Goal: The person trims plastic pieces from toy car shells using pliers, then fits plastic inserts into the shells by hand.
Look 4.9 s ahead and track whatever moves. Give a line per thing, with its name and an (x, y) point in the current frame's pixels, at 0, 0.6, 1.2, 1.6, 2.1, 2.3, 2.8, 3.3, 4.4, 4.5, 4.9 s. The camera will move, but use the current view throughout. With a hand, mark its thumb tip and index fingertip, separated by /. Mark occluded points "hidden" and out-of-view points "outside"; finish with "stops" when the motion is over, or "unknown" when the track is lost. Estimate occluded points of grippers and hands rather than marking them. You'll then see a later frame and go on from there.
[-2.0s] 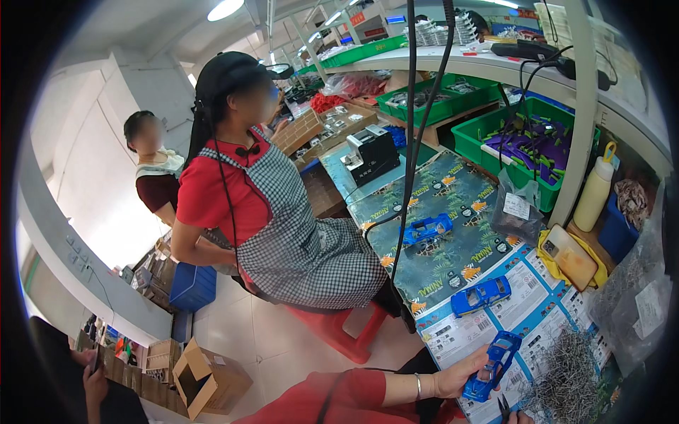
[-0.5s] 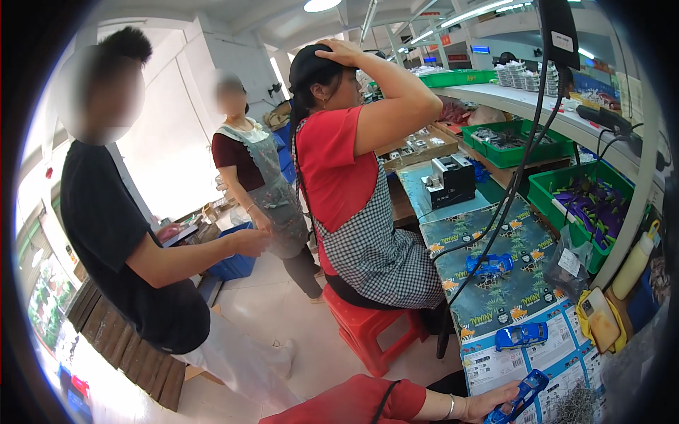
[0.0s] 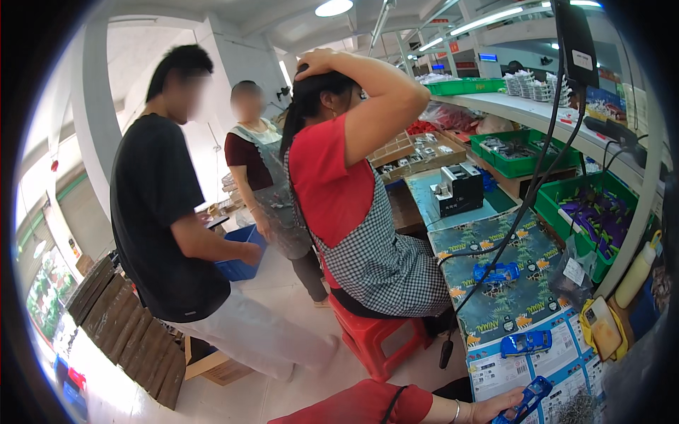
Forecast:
left hand: (525, 397)/(524, 407) (524, 392)/(537, 392) (525, 393)/(539, 393) (527, 393)/(539, 393) (529, 398)/(526, 408) (530, 396)/(534, 403) (529, 397)/(535, 400) (530, 396)/(530, 403) (529, 397)/(524, 406) (529, 397)/(525, 406) (526, 395)/(539, 393)

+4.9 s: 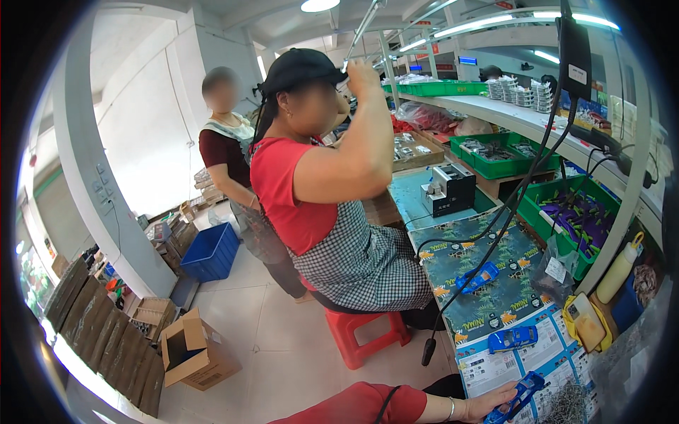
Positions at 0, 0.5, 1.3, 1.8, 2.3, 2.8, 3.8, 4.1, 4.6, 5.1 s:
left hand: (517, 389)/(528, 386) (518, 392)/(517, 399) (515, 387)/(528, 385) stops

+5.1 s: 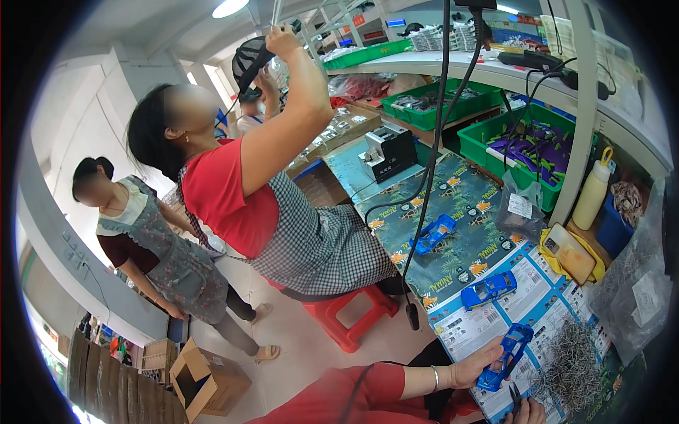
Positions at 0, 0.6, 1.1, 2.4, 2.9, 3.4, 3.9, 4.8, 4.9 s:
blue toy car shell: (505, 357) (505, 357) (504, 356) (491, 347) (490, 342) (457, 302) (443, 287) (450, 299) (449, 298)
red-handled pliers: (516, 401) (516, 400) (515, 400) (518, 407) (516, 409) (515, 411) (522, 407) (462, 386) (467, 393)
left hand: (502, 346)/(517, 339) (503, 344)/(518, 341) (500, 346)/(516, 339) (479, 332)/(500, 341) (480, 328)/(499, 337) (437, 296)/(461, 294) (416, 283)/(446, 263) (426, 292)/(454, 283) (426, 293)/(455, 284)
right hand: (514, 415)/(528, 398) (513, 414)/(527, 398) (511, 416)/(525, 399) (510, 417)/(527, 407) (512, 417)/(527, 404) (512, 421)/(527, 406) (520, 415)/(532, 400) (458, 403)/(455, 388) (460, 407)/(460, 392)

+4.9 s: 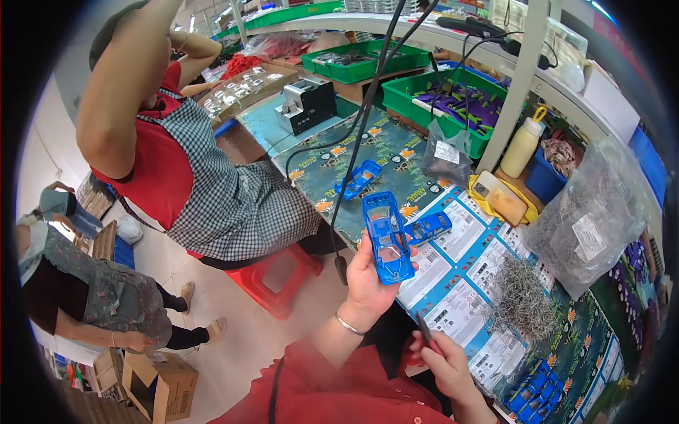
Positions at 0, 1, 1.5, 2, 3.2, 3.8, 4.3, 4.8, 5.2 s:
blue toy car shell: (387, 237) (417, 261) (415, 262) (414, 262) (414, 262) (415, 263) (410, 260) (421, 262) (422, 262)
red-handled pliers: (426, 335) (490, 337) (490, 336) (488, 338) hidden hidden (487, 334) stops
left hand: (362, 234)/(391, 223) (401, 255)/(420, 250) (395, 252)/(424, 259) (394, 252)/(422, 256) (395, 251)/(421, 253) (395, 251)/(424, 257) (392, 251)/(420, 257) (407, 253)/(421, 243) (407, 252)/(422, 243)
right hand: (425, 350)/(419, 335) (481, 347)/(479, 332) stops

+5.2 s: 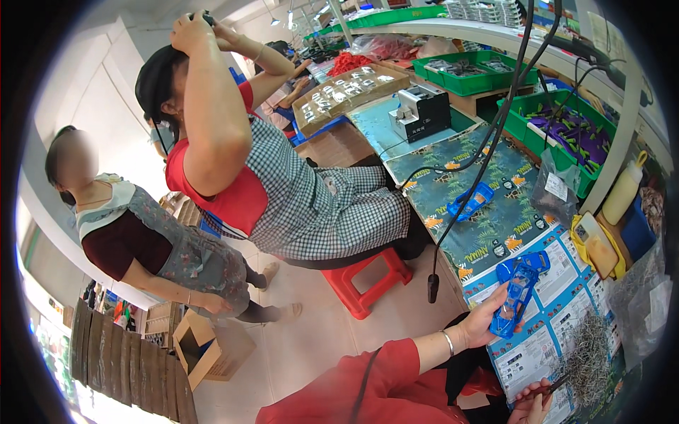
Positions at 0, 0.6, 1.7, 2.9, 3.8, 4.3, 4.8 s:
red-handled pliers: (550, 389) (552, 387) (495, 373) (523, 370) (534, 361) (539, 356) (537, 370)
left hand: (504, 289)/(519, 282) (508, 291)/(519, 281) (510, 294)/(519, 282) (512, 300)/(521, 287) (519, 302)/(524, 284) stops
right hand: (540, 396)/(542, 383) (540, 391)/(543, 382) (484, 387)/(488, 363) (513, 390)/(510, 368) (523, 381)/(524, 364) stops

